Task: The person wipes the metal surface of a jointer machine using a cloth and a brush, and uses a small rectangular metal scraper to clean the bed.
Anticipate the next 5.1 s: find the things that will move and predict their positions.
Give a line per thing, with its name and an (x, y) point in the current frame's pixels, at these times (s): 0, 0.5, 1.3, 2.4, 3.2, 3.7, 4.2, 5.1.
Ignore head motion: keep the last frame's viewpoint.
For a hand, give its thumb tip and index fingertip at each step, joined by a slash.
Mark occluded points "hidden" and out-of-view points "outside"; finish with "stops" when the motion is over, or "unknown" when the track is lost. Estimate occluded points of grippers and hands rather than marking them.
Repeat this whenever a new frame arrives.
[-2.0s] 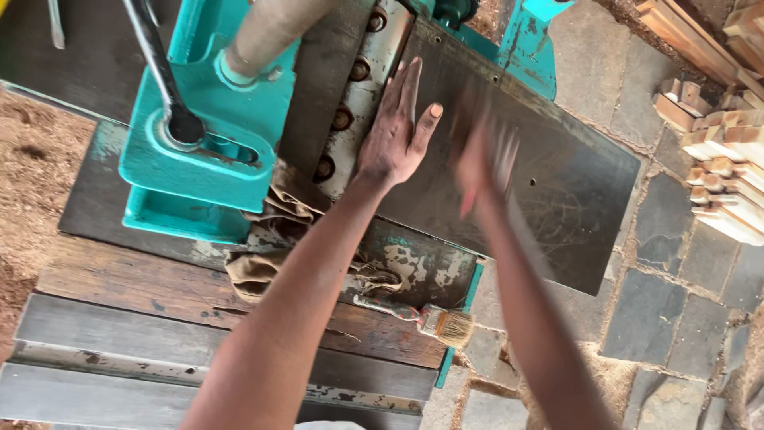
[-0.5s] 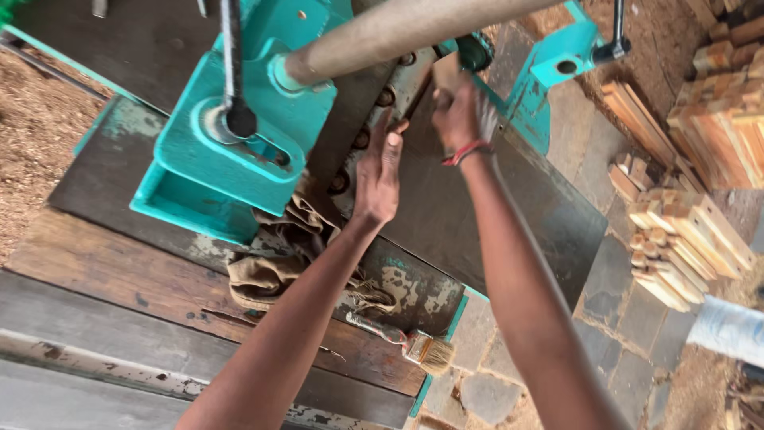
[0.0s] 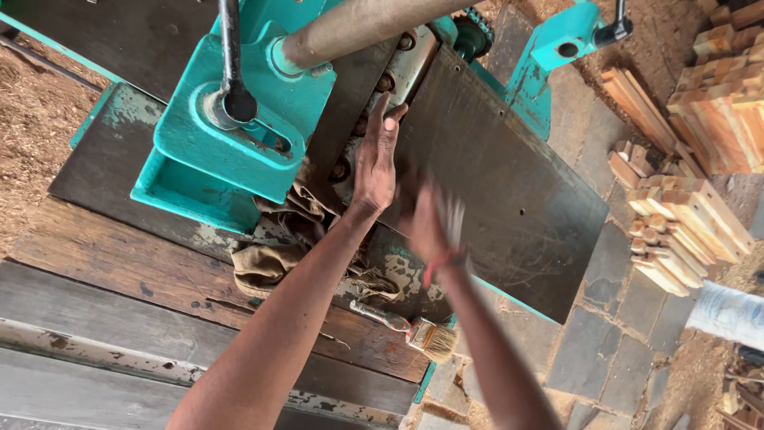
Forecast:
small rectangular scraper block: (412, 201) (427, 98) (417, 122) hidden (366, 165) (368, 205) (362, 208) (408, 99)
left hand: (386, 121)/(383, 93) (390, 122)/(386, 100) (371, 172)/(366, 130) (356, 164)/(356, 132) (343, 149)/(345, 110) (347, 138)/(352, 101) (346, 148)/(359, 98) (356, 140)/(355, 105)
right hand: (410, 195)/(411, 157) (425, 120)/(428, 105) (419, 159)/(426, 139) (398, 163)/(398, 148) (364, 208)/(387, 167) (373, 232)/(379, 195) (368, 238)/(379, 205) (403, 126)/(419, 111)

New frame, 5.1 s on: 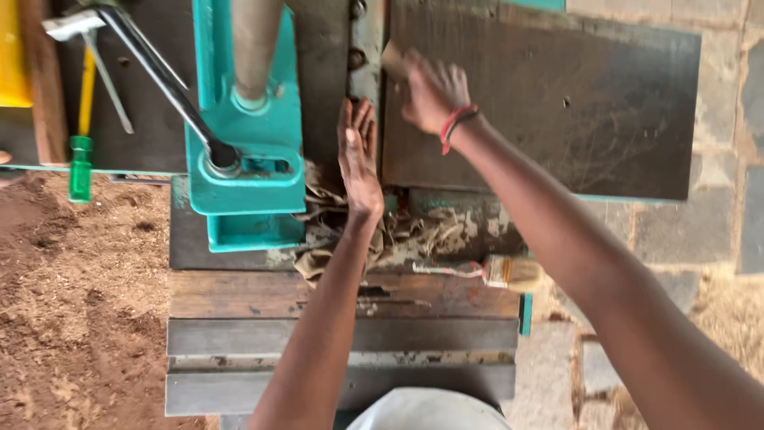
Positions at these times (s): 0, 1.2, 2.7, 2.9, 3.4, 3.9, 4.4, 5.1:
small rectangular scraper block: (396, 63) (416, 151) (517, 120) (528, 154) (499, 163) (469, 73) (450, 13) (441, 28)
left hand: (349, 130)/(346, 99) (353, 123)/(353, 92) (371, 133)/(364, 100) (369, 130)/(353, 99) (432, 116)/(408, 84) (440, 124)/(409, 91) (439, 111)/(409, 80) (434, 116)/(406, 82)
right hand: (404, 89)/(412, 68) (432, 162)/(437, 141) (528, 97)/(506, 100) (532, 133)/(510, 133) (499, 173)/(512, 168) (473, 95)/(478, 74) (456, 41)/(465, 15) (448, 61)/(452, 34)

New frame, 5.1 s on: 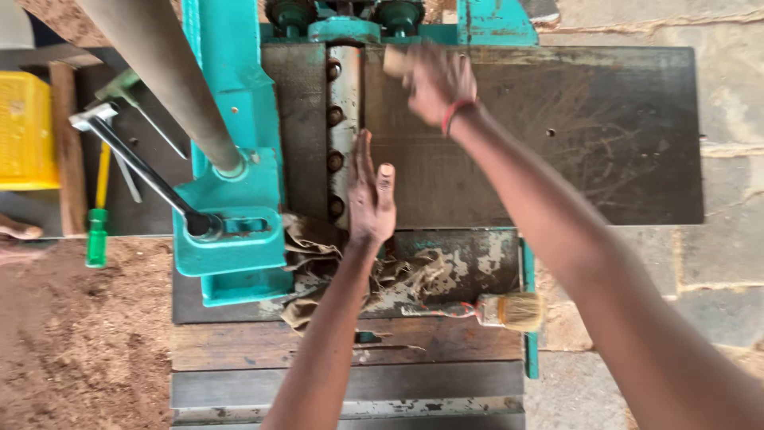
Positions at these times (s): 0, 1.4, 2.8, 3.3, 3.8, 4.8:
small rectangular scraper block: (399, 63) (505, 197) (524, 158) (549, 200) (551, 130) (515, 187)
left hand: (388, 163)/(364, 128) (456, 162)/(425, 116) (506, 144)/(477, 102) (515, 147)/(483, 104) (514, 150)/(485, 106) (504, 148)/(475, 101)
right hand: (413, 93)/(411, 66) (523, 207)/(518, 191) (539, 185)/(550, 155) (549, 212)/(549, 182) (555, 150)/(570, 125) (536, 203)/(530, 171)

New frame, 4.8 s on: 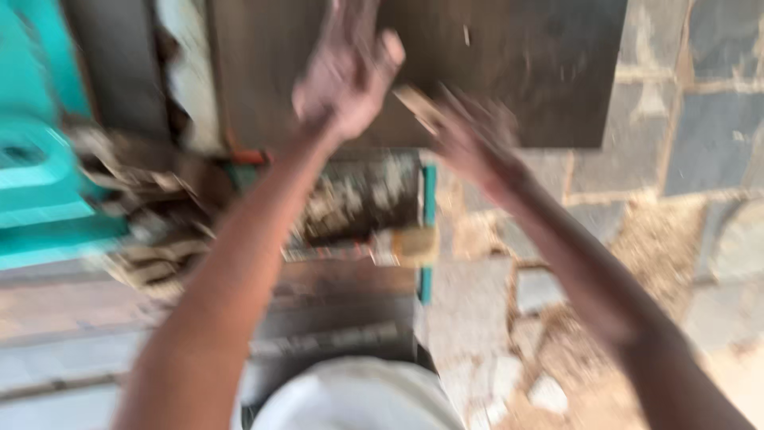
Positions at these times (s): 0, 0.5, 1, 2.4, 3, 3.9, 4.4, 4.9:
small rectangular scraper block: (420, 110) (444, 134) (456, 142) (456, 116) (494, 18) outside (438, 40) (396, 123)
left hand: (403, 56)/outside (310, 111)/(274, 36) (321, 111)/(286, 35) (298, 97)/(269, 20) (319, 86)/(282, 8) (338, 83)/(301, 7) (336, 90)/(299, 19) (334, 94)/(298, 20)
right hand: (441, 130)/(437, 91) (464, 137)/(468, 139) (469, 136)/(473, 140) (466, 124)/(444, 108) (485, 42)/(500, 4) (437, 18)/outside (441, 76)/(464, 43) (387, 128)/(395, 115)

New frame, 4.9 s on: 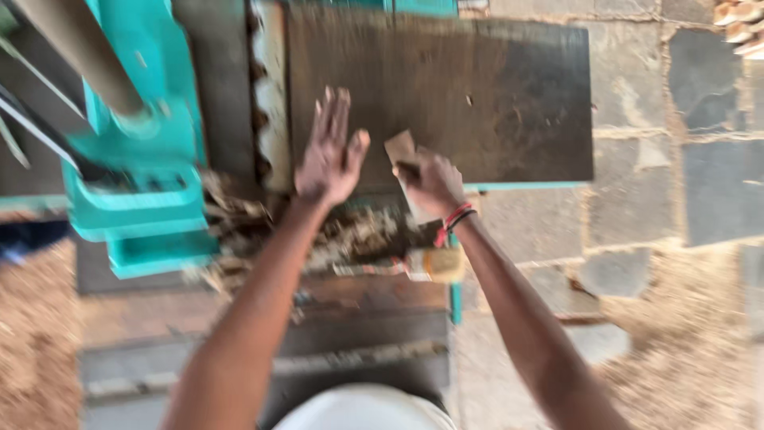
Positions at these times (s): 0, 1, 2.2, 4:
small rectangular scraper block: (408, 167) (453, 222) (354, 286) (386, 305)
brown cloth rag: (245, 233) (245, 233) (365, 204) outside
left hand: (366, 134)/(341, 93) (374, 203)/(344, 165) (337, 163)/(348, 163) (270, 135)/(243, 107)
right hand: (402, 170)/(407, 163) (461, 203)/(432, 203) (351, 309)/(359, 268) (312, 1)/outside

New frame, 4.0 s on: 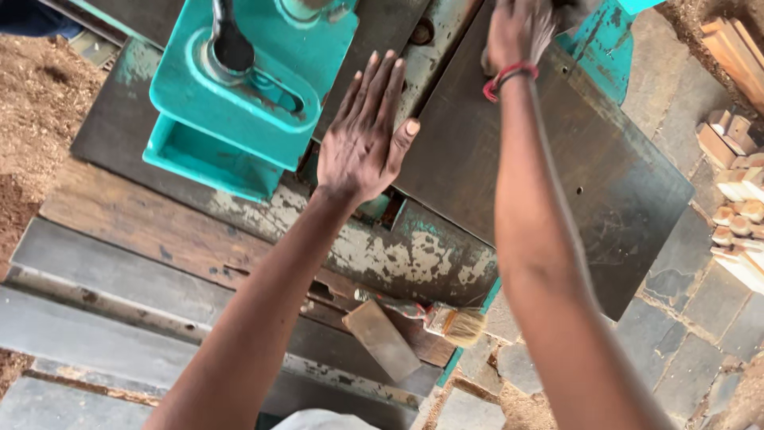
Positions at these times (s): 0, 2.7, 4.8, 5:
brown cloth rag: (552, 17) (575, 264) hidden hidden
left hand: (413, 121)/(396, 61) (416, 137)/(400, 73) unknown
right hand: outside (575, 233)/(578, 230) (595, 259)/(604, 260) (619, 277)/(617, 263)

